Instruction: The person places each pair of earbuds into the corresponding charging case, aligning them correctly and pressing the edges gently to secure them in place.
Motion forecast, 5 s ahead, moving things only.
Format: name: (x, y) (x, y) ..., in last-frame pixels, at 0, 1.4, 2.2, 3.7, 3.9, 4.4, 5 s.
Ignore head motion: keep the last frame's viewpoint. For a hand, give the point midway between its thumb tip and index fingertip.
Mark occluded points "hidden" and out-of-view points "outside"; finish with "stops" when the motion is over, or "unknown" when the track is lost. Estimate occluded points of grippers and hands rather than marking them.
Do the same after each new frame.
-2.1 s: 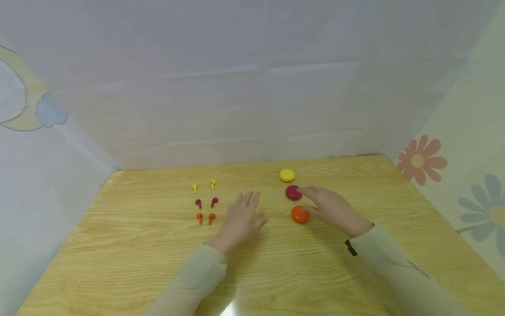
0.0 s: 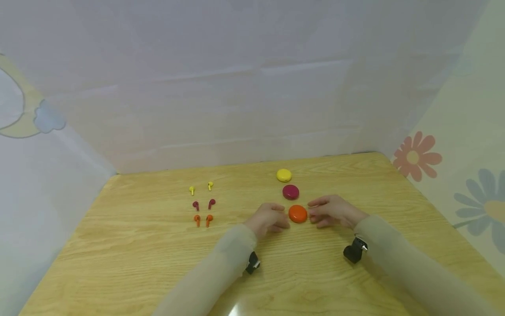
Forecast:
orange charging case: (297, 213) (298, 214) (295, 212) (281, 210) (280, 213) (276, 213) (272, 207)
left hand: (292, 216) (297, 217) (296, 211) (284, 214) (283, 216) (276, 214) (270, 204)
right hand: (315, 209) (309, 214) (304, 215) (289, 213) (288, 212) (286, 211) (282, 209)

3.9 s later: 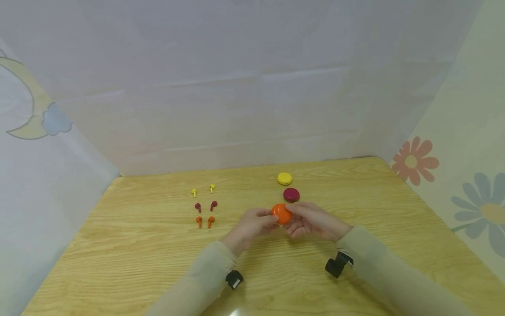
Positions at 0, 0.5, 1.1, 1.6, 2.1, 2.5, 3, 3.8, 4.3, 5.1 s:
orange charging case: (281, 213) (277, 214) (273, 208) (269, 203) (265, 196) stops
left hand: (283, 218) (277, 215) (271, 205) (267, 199) (264, 191) (264, 188) (264, 186) (265, 187) (262, 188) (246, 194)
right hand: (288, 213) (287, 213) (283, 210) (280, 206) (275, 200) (271, 197) stops

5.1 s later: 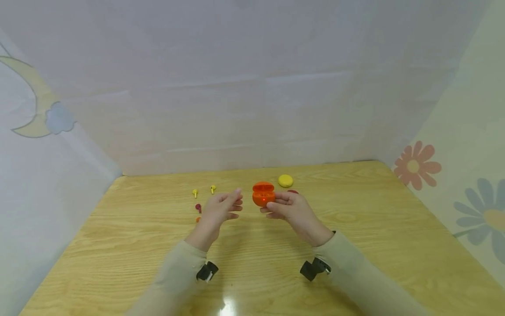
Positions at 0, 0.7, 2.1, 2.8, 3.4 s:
left hand: (247, 195) (233, 201) (216, 222) (205, 227) (206, 230)

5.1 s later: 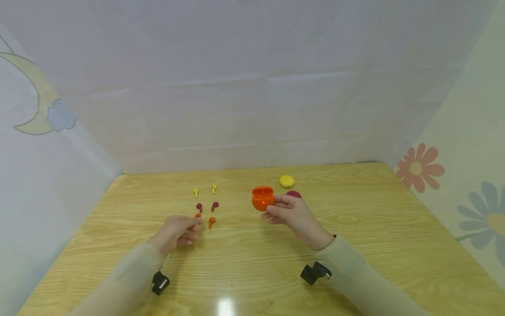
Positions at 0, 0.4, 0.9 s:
orange earbud: (198, 216) (200, 212) (207, 209)
left hand: (205, 223) (207, 220) (214, 218)

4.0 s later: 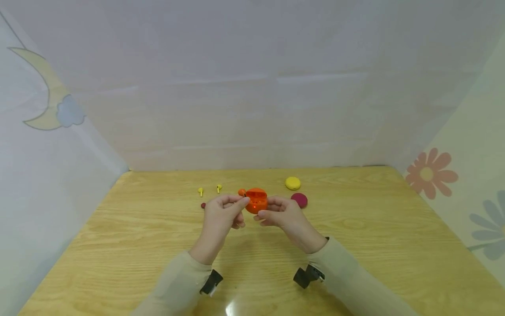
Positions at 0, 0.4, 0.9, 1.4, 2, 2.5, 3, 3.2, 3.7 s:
orange earbud: (242, 192) (245, 193) (247, 196) (247, 196) (250, 200) (249, 200) (253, 199) stops
left hand: (253, 201) (256, 201) (258, 204) (254, 203) (252, 200) (241, 203) (229, 209) (226, 211) (221, 217)

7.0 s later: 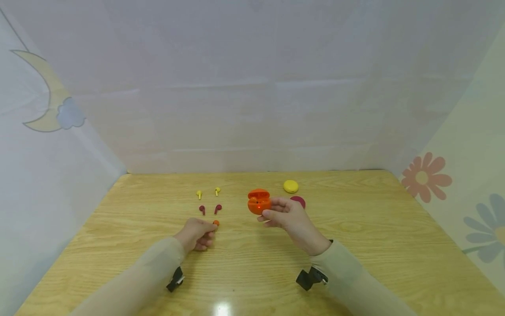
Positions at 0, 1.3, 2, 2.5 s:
left hand: (221, 230) (220, 225) (223, 223) (227, 222)

